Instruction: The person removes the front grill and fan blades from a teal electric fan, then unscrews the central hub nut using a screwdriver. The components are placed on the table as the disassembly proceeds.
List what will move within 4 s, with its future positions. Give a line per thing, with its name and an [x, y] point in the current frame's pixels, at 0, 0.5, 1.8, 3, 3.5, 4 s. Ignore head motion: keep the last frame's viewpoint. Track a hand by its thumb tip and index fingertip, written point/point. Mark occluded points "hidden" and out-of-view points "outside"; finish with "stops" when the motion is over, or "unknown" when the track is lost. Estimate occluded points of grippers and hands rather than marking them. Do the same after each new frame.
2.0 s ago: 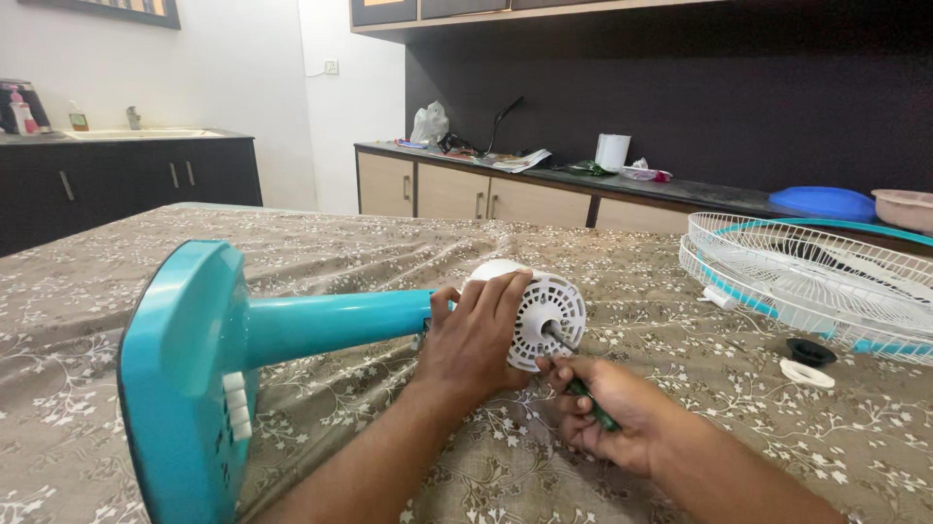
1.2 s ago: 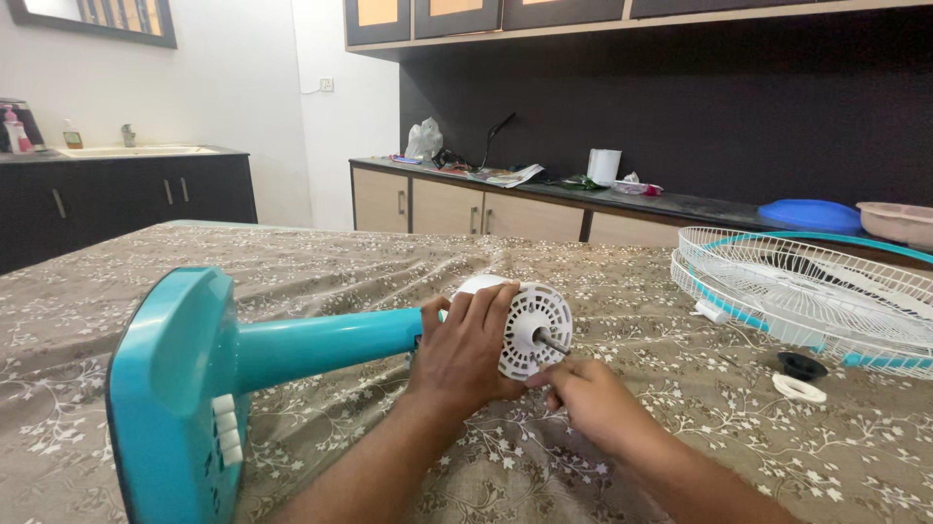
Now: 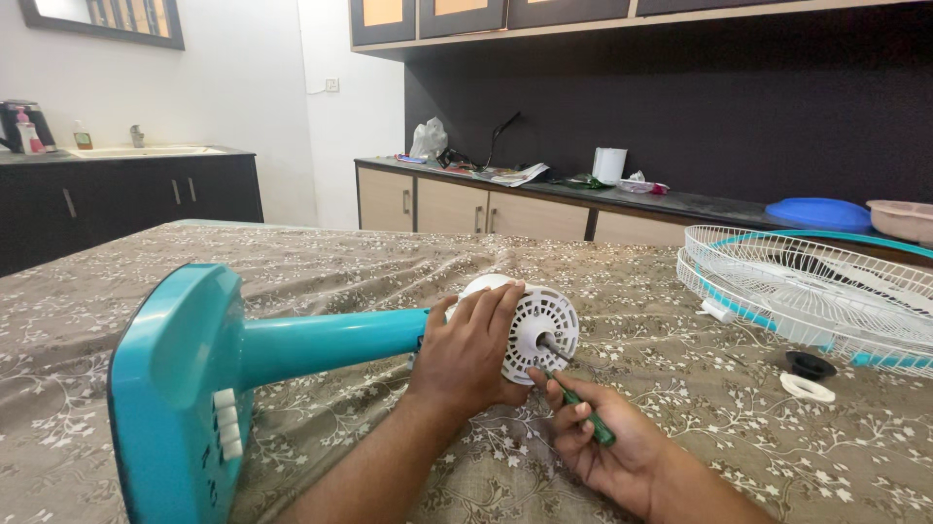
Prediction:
green-handled screwdriver: [579, 408] [576, 407] [598, 370] [577, 405] [563, 401] [566, 398]
left hand: [517, 399]/[513, 286] [518, 395]/[514, 286] [519, 386]/[520, 289] [548, 371]/[474, 272] [528, 368]/[481, 278] [536, 381]/[487, 288]
right hand: [565, 377]/[534, 373] [560, 375]/[535, 374] [574, 373]/[566, 372] [565, 354]/[552, 375] [551, 360]/[518, 366] [553, 362]/[536, 369]

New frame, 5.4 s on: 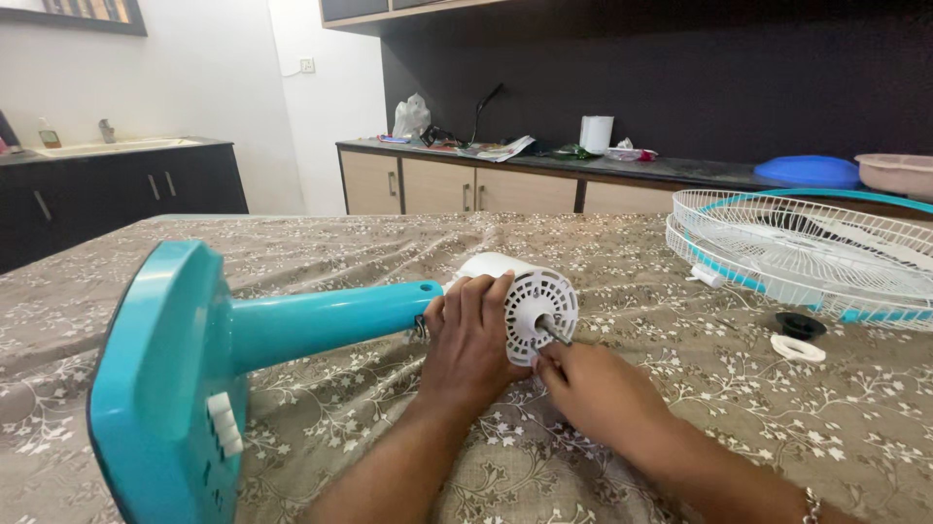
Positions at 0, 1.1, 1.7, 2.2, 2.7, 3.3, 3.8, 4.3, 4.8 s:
green-handled screwdriver: hidden [588, 381] [576, 384] [573, 388] [570, 393] [577, 382] stops
right hand: [538, 359]/[549, 367] [565, 347]/[537, 353] [557, 353]/[531, 358] [549, 367]/[557, 370] [552, 361]/[526, 374] [555, 346]/[525, 351] stops

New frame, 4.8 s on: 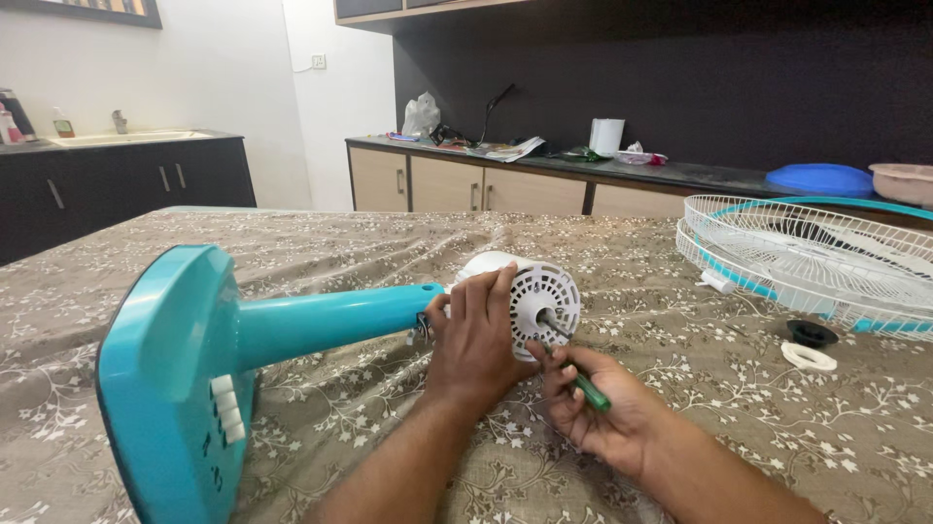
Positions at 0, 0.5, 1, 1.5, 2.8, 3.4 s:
left hand: [535, 370]/[506, 265] [545, 375]/[515, 266] [550, 363]/[514, 265] [548, 352]/[516, 263] [549, 367]/[515, 264] [553, 368]/[514, 266]
right hand: [558, 348]/[531, 348] [559, 368]/[559, 379] [567, 349]/[549, 356] [568, 348]/[553, 348] [564, 350]/[546, 364] [565, 349]/[543, 362]

